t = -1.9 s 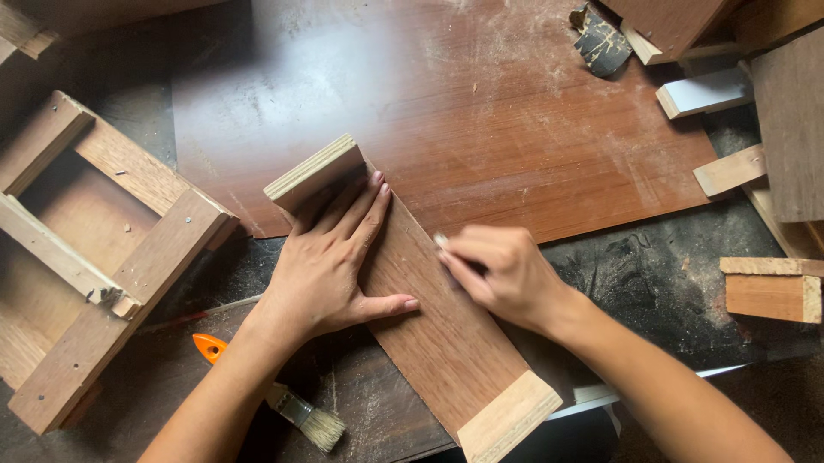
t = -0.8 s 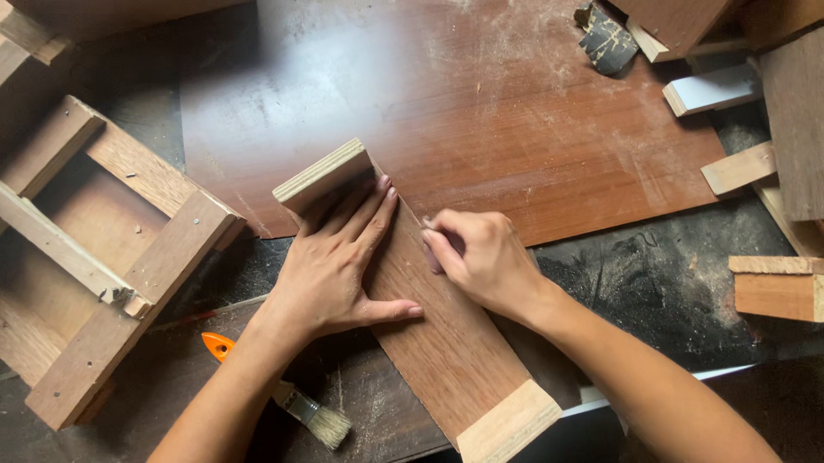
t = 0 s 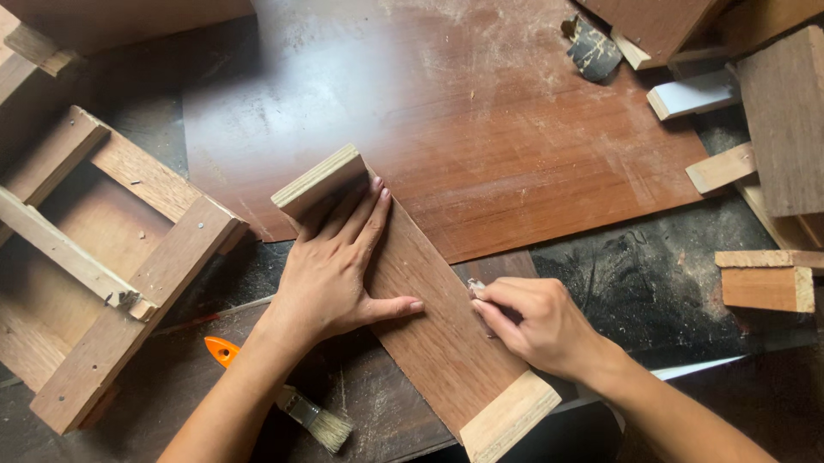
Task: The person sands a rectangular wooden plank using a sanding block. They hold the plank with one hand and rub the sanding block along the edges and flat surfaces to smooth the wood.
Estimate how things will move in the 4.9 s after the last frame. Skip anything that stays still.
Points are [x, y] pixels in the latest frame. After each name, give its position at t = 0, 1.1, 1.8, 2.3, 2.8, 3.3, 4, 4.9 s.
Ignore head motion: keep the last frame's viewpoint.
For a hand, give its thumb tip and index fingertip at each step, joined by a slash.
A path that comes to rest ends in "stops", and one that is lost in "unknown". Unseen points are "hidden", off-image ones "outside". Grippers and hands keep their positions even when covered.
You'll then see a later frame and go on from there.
piece of maroon sandpaper: [479, 293] [482, 292] [437, 243] [452, 263] [469, 279] [488, 299] [462, 272] [506, 323]
right hand: [477, 304]/[482, 306] [475, 304]/[480, 298] [439, 260]/[437, 255] [451, 282]/[449, 276] [471, 292]/[464, 283] [484, 310]/[482, 304] [461, 280]/[461, 287] [510, 341]/[507, 338]

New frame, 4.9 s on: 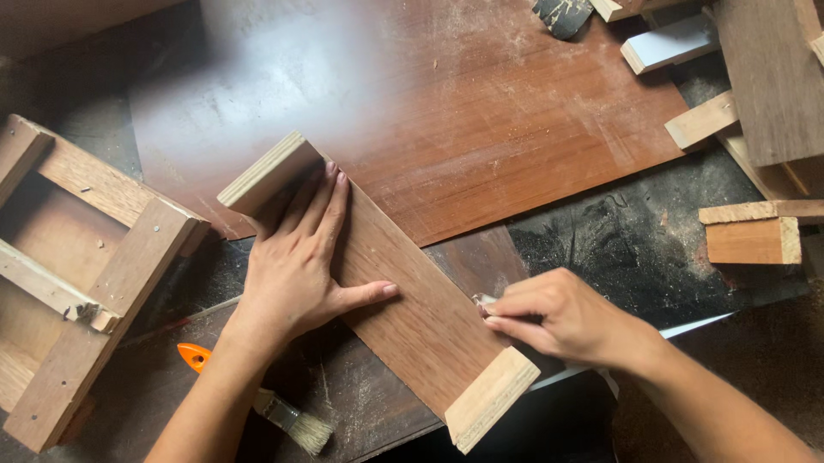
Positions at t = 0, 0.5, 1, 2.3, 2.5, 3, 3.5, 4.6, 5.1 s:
wooden plank with two end blocks: [381, 289] [378, 290] [378, 291] [352, 245] [351, 244] [353, 247] [357, 254] stops
piece of maroon sandpaper: [485, 306] [482, 304] [492, 301] [438, 348] [433, 344] [417, 298] [414, 310] [404, 314] [423, 298]
left hand: [396, 300]/[337, 178] [393, 302]/[334, 177] [392, 309]/[337, 179] [399, 298]/[384, 200] [400, 294]/[385, 200] [397, 300]/[387, 206] [378, 271]/[392, 217] [370, 271]/[397, 225] [369, 270]/[396, 225]
right hand: [490, 324]/[488, 321] [481, 318]/[482, 310] [490, 316]/[491, 316] [440, 357]/[454, 335] [427, 333]/[448, 320] [413, 309]/[442, 295] [412, 313]/[441, 281] [401, 323]/[423, 294] [432, 303]/[442, 278]

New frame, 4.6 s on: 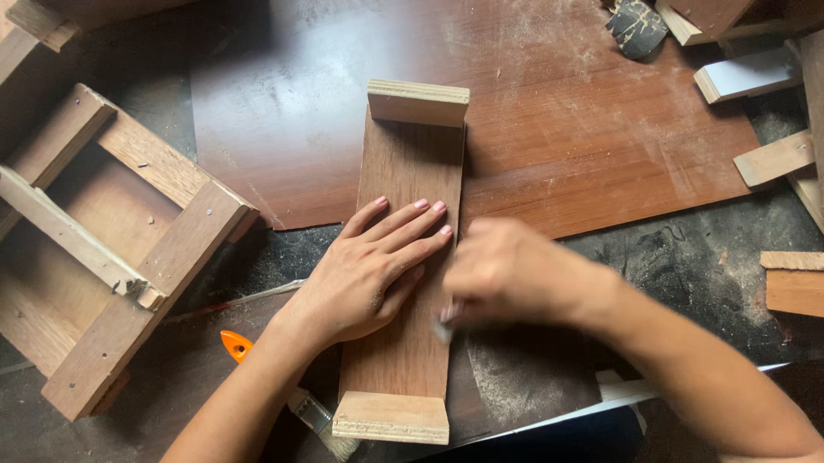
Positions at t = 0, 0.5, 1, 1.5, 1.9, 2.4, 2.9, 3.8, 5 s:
wooden plank with two end blocks: [404, 257] [403, 259] [403, 257] [402, 258] [398, 259] [400, 260] [400, 264] [389, 253] [361, 222]
piece of maroon sandpaper: [447, 320] [469, 306] [435, 372] [447, 351] [435, 385] [430, 375] [430, 354] [515, 249] [427, 222]
left hand: [415, 273]/[447, 230] [414, 272]/[446, 229] [414, 271]/[446, 227] [413, 274]/[443, 230] [414, 272]/[444, 232] [411, 273]/[441, 236] [412, 278]/[442, 241] [405, 264]/[425, 224] [377, 228]/[374, 170]
right hand: [444, 329]/[468, 302] [477, 312]/[490, 287] [439, 371]/[459, 343] [458, 342]/[478, 320] [444, 388]/[466, 360] [444, 363]/[466, 335] [440, 351]/[456, 324] [493, 208]/[478, 236] [432, 239]/[429, 221]

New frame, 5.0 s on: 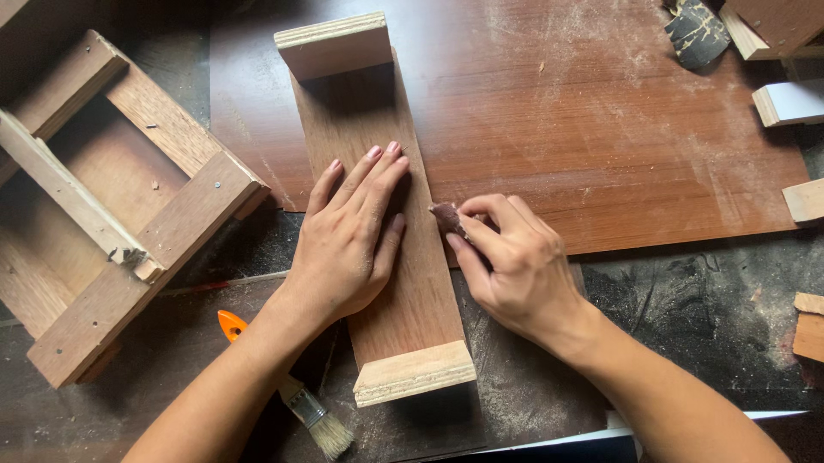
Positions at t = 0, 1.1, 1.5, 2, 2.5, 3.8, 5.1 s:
wooden plank with two end blocks: [380, 212] [376, 221] [407, 245] [427, 254] [553, 262] [528, 193] [532, 209]
piece of maroon sandpaper: [449, 220] [478, 239] [479, 278] [427, 323] [551, 242] [385, 206] [427, 179]
left hand: [395, 220]/[400, 159] [412, 225]/[380, 155] [413, 246]/[379, 154] [413, 258]/[428, 213] [242, 193]/[342, 198] [432, 327]/[448, 291] [436, 295]/[440, 293]
right hand: [453, 239]/[452, 219] [487, 254]/[466, 245] [489, 278]/[457, 271] [434, 312]/[433, 306] [529, 257]/[569, 245] [391, 224]/[394, 195] [444, 201]/[430, 185]

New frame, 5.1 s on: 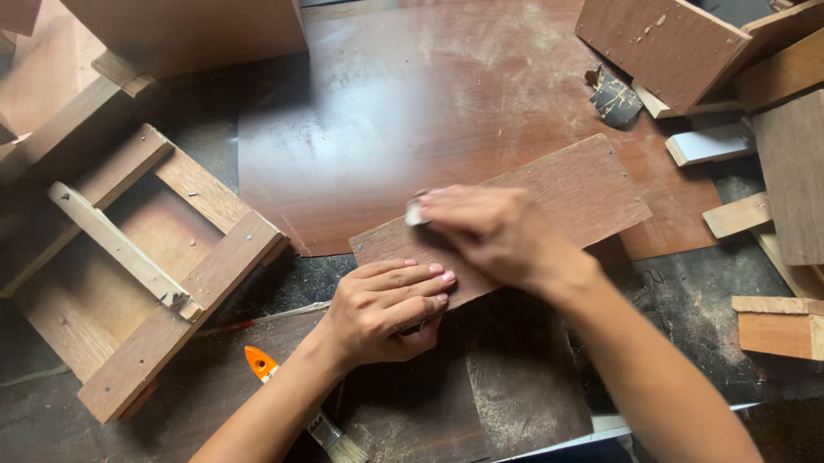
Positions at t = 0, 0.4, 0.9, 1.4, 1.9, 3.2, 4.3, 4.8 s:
wooden plank with two end blocks: [505, 229] [503, 231] [505, 234] [508, 232] [512, 244] [516, 245] [527, 238] [530, 247]
piece of maroon sandpaper: [420, 212] [470, 181] [450, 192] [341, 238] [374, 230] [361, 230] [363, 221] [365, 223]
left hand: [434, 307]/[437, 303] [435, 304]/[434, 303] [436, 305]/[435, 306] [425, 320]/[425, 315] [434, 316]/[440, 316] [360, 265]/[324, 229] [360, 222]/[374, 199] [364, 217]/[385, 204]
right hand: [434, 229]/[422, 217] [465, 190]/[460, 193] [461, 200]/[454, 196] [363, 248]/[345, 241] [392, 239]/[372, 231] [386, 236]/[368, 229] [433, 328]/[411, 213] [443, 345]/[412, 236]

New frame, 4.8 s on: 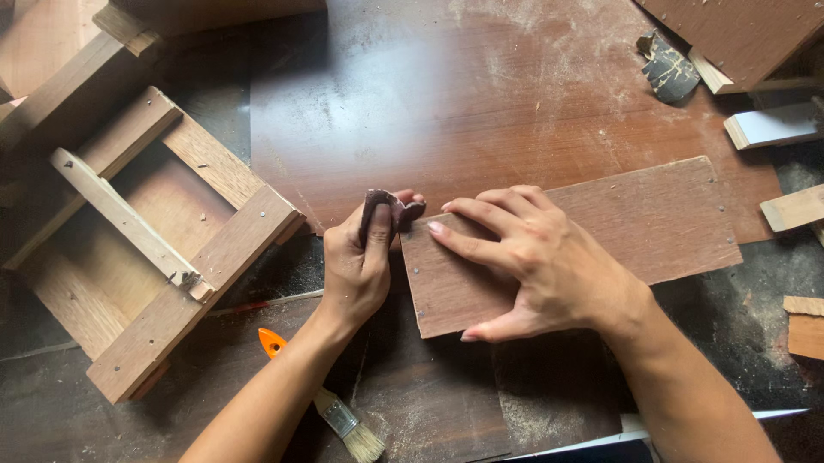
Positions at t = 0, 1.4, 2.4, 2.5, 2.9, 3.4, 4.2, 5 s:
wooden plank with two end blocks: [569, 246] [575, 226] [575, 239] [577, 244] [573, 249] [574, 249] [575, 250] [587, 246]
piece of maroon sandpaper: [388, 212] [390, 239] [379, 224] [370, 217] [388, 199] [395, 202] [398, 207] [378, 213]
left hand: [387, 207]/[409, 192] [411, 239]/[404, 244] [394, 228]/[396, 242] [372, 214]/[391, 227] [403, 228]/[411, 222] [408, 227]/[414, 220] [409, 232]/[420, 219] [400, 232]/[403, 230]
right hand: [467, 346]/[438, 229] [466, 300]/[457, 189] [473, 329]/[451, 218] [475, 338]/[449, 226] [472, 345]/[445, 231] [472, 346]/[443, 234] [475, 352]/[441, 235] [478, 345]/[455, 222]

